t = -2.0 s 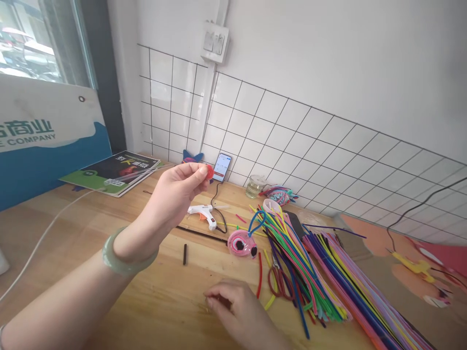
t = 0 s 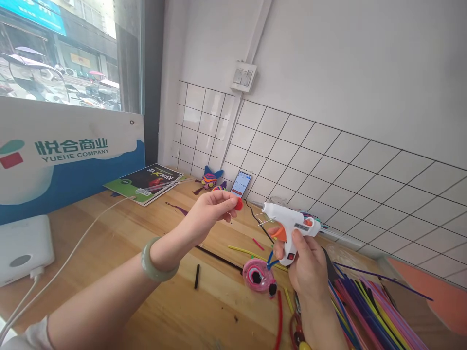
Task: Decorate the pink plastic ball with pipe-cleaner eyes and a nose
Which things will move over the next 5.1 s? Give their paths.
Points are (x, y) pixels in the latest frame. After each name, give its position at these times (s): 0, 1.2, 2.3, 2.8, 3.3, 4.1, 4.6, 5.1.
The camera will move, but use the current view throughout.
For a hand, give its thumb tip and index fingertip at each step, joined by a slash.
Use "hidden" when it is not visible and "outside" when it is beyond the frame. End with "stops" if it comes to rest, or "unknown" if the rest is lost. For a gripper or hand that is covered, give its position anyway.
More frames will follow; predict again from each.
left hand: (240, 199)/(239, 206) (242, 200)/(238, 209) (242, 202)/(241, 210) (244, 204)/(242, 211) (245, 205)/(243, 212) stops
right hand: (293, 230)/(280, 231) (287, 232)/(276, 231) (289, 233)/(280, 241) (291, 233)/(280, 239) (292, 232)/(281, 239) stops

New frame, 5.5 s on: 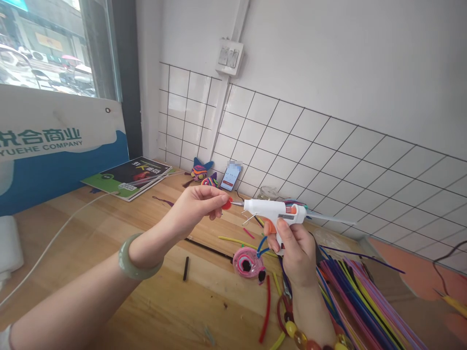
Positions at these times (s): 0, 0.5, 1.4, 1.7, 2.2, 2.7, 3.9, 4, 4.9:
red pipe-cleaner coil: (227, 203) (227, 203) (228, 205) (228, 204) (228, 205) (229, 205) (209, 180) (204, 178) (213, 188)
white hot glue gun: (276, 215) (276, 215) (278, 216) (278, 216) (279, 216) (279, 216) (263, 212) (238, 215) (150, 290)
left hand: (230, 198)/(228, 204) (229, 197)/(228, 203) (230, 199)/(229, 204) (230, 198)/(229, 204) (230, 198)/(229, 205) (230, 199)/(229, 206) (208, 174)/(211, 181) (201, 171)/(204, 179) (213, 178)/(216, 190)
right hand: (280, 221)/(271, 230) (280, 221)/(271, 230) (281, 222)/(272, 229) (281, 222)/(272, 231) (281, 222)/(273, 230) (281, 222)/(274, 229) (261, 223)/(261, 212) (244, 226)/(244, 210) (177, 280)/(157, 268)

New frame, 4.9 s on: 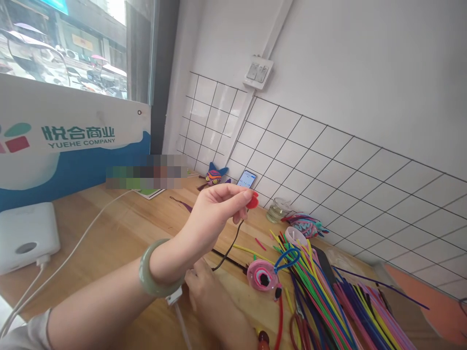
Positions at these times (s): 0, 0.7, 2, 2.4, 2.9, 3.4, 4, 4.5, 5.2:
red pipe-cleaner coil: (252, 200) (279, 243) (279, 245) (278, 243) (277, 240) stops
white hot glue gun: (177, 290) (177, 257) stops
left hand: (254, 192)/(254, 203) (282, 237)/(281, 247) (286, 238)/(276, 248) (284, 237)/(276, 248) (277, 224)/(278, 249) (282, 238)/(272, 217) (281, 239)/(270, 214) (280, 231)/(270, 214) (282, 238)/(269, 214)
right hand: (194, 282)/(177, 268) (274, 248)/(283, 233) (276, 248)/(279, 242) stops

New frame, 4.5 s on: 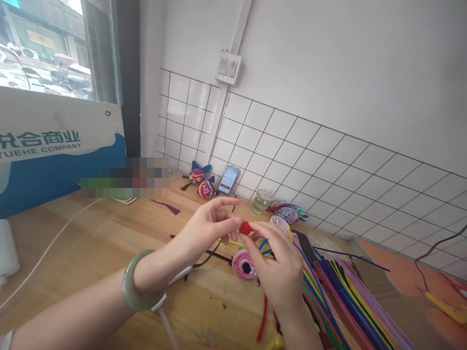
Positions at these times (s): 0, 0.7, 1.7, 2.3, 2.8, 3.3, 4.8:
red pipe-cleaner coil: (245, 228) (245, 229) (260, 226) (253, 230) (248, 232) (268, 262) (273, 283)
pink plastic ball with blue loop: (244, 265) (244, 265) (244, 265) (244, 265) (244, 265) (249, 267) (268, 265)
left hand: (247, 219)/(242, 204) (249, 225)/(241, 204) (249, 218)/(238, 223) (256, 226)/(256, 241) (256, 233)/(252, 242) (255, 282)/(247, 230) (270, 294)/(264, 250)
right hand: (246, 235)/(248, 227) (246, 235)/(246, 228) (262, 232)/(264, 225) (254, 235)/(255, 229) (252, 239)/(250, 232) (268, 268)/(267, 261) (276, 293)/(277, 283)

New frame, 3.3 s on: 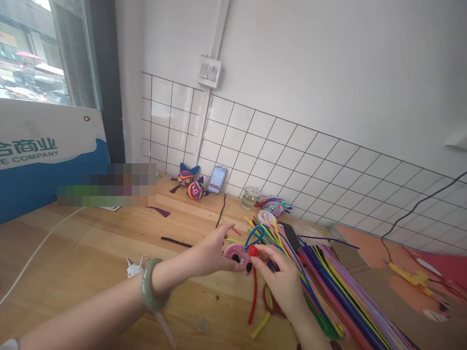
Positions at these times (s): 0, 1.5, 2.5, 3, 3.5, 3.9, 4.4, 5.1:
red pipe-cleaner coil: (253, 251) (258, 269) (258, 270) (258, 269) (257, 269) (257, 270) (256, 269) (252, 270)
pink plastic ball with blue loop: (236, 257) (250, 253) (253, 254) (253, 254) (253, 254) (253, 254) stops
left hand: (242, 270)/(235, 224) (255, 277)/(249, 240) (257, 279)/(255, 241) (257, 279)/(255, 241) (255, 277)/(255, 241) (260, 275)/(255, 241) (261, 275)/(254, 242) (259, 274)/(252, 244)
right hand: (254, 256)/(252, 250) (260, 277)/(261, 267) (260, 277)/(260, 267) (260, 277)/(260, 267) (260, 277)/(261, 267) (260, 277)/(261, 267) (260, 278)/(259, 267) (257, 279)/(255, 267)

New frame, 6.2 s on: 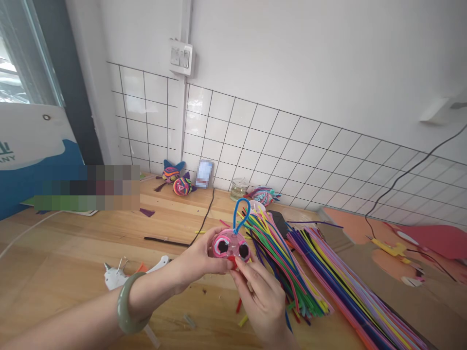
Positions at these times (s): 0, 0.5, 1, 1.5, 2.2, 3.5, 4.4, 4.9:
left hand: (238, 267)/(235, 234) (238, 268)/(235, 236) (238, 267)/(235, 237) (238, 267)/(234, 237) (238, 266)/(235, 237) (237, 267)/(235, 237) (236, 256)/(236, 237) (236, 261)/(233, 239)

